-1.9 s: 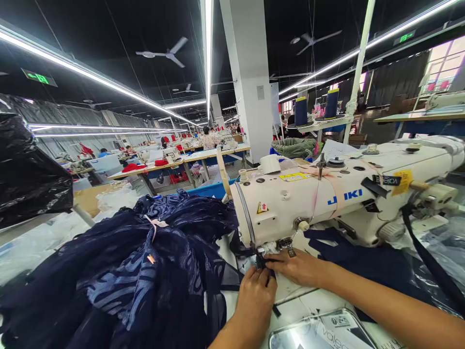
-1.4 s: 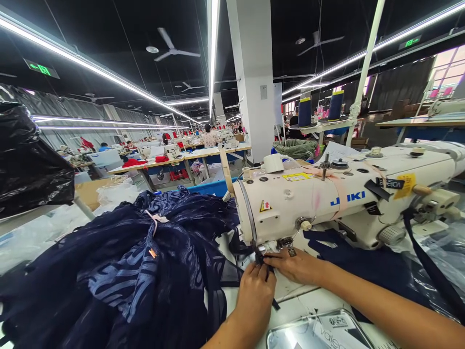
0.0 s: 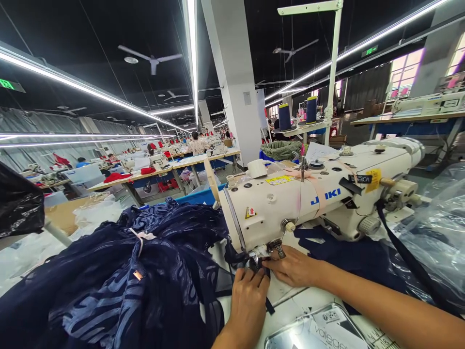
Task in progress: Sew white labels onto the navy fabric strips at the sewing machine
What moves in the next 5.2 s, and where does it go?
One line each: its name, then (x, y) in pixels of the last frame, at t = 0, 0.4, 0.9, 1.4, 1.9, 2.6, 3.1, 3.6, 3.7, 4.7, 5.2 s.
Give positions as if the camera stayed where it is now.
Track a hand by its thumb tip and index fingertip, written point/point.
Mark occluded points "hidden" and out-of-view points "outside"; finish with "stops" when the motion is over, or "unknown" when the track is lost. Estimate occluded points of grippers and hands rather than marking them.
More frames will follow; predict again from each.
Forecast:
left hand: (258, 280)/(269, 283) (257, 282)/(268, 282) (254, 292)/(268, 287) (253, 292)/(267, 287) (253, 292)/(266, 288) (253, 287)/(264, 280) (241, 285)/(254, 283) (250, 277)/(255, 275) (251, 276)/(255, 279) (248, 292)/(258, 279) (242, 288)/(255, 272)
right hand: (275, 270)/(266, 269) (275, 271)/(266, 269) (274, 274)/(263, 275) (273, 273)/(258, 272) (272, 272)/(257, 270) (270, 267)/(258, 264) (271, 278)/(261, 272) (269, 276)/(257, 276) (270, 276)/(257, 276) (272, 276)/(263, 277) (266, 279)/(257, 272)

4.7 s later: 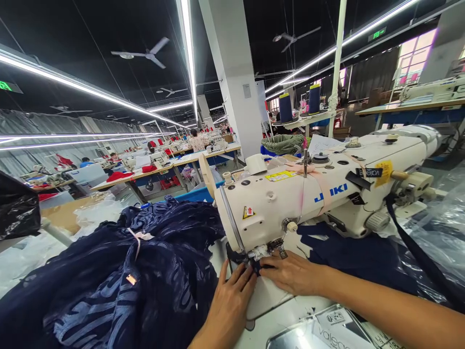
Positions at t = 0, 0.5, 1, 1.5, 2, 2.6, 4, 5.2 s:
left hand: (248, 292)/(258, 279) (242, 288)/(256, 271) (240, 278)/(242, 273) (241, 270)/(247, 260) (240, 270)/(248, 260) (242, 269)/(249, 259) (235, 287)/(249, 281) (231, 278)/(235, 294)
right hand: (273, 275)/(263, 277) (266, 279)/(257, 271) (266, 266)/(260, 256) (283, 275)/(274, 275) (281, 280)/(274, 282) (281, 281)/(272, 283) (278, 262)/(274, 266) (272, 257)/(277, 266)

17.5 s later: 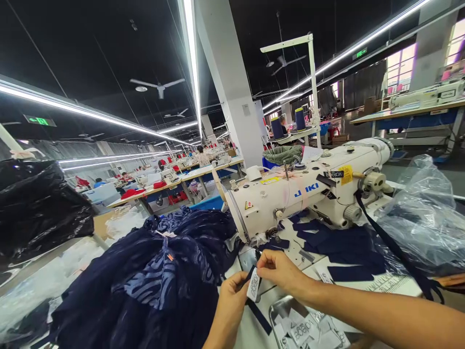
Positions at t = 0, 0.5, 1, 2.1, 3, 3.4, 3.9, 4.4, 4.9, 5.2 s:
navy fabric strip: (249, 277) (252, 275) hidden (263, 268) (263, 269) (261, 268) (262, 265) (262, 266) (260, 274) (263, 263)
white label: (254, 285) (256, 274) hidden hidden hidden hidden hidden hidden hidden hidden
short navy fabric tab: hidden hidden (296, 219) (273, 250) (267, 250) (262, 254) (260, 254) (260, 254) (261, 257) (260, 252)
right hand: (258, 273)/(259, 273) (260, 275)/(261, 273) (303, 224)/(300, 225) (283, 266)/(278, 257) (274, 260)/(276, 262) (271, 262)/(271, 268) (268, 263)/(269, 269) (267, 263)/(266, 271) (274, 278)/(269, 279) (276, 265)/(267, 266)

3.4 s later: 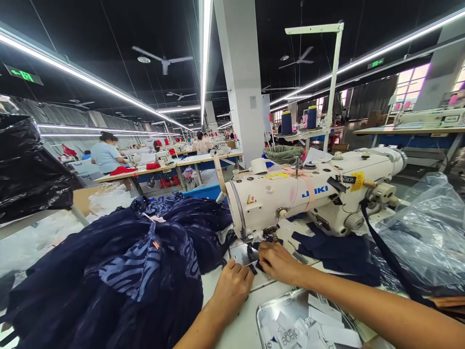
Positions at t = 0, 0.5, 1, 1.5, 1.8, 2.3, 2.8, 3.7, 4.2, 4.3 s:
navy fabric strip: (252, 267) (253, 263) (253, 264) (250, 273) (254, 261) (252, 254) (252, 254) (253, 251) (245, 256) (246, 255)
left hand: (246, 272)/(248, 280) (247, 270)/(252, 273) (246, 271)/(248, 280) (242, 285)/(244, 290) (247, 282)/(255, 286) (252, 272)/(260, 276) (252, 270)/(260, 272) (251, 265)/(258, 267) (229, 261)/(241, 252) (237, 260)/(245, 252)
right hand: (263, 261)/(262, 267) (259, 261)/(259, 268) (258, 262)/(256, 269) (264, 278)/(259, 279) (267, 265)/(257, 265) (268, 256)/(255, 258) (270, 256)/(253, 254) (265, 252)/(252, 251) (263, 266)/(255, 264) (263, 264)/(255, 263)

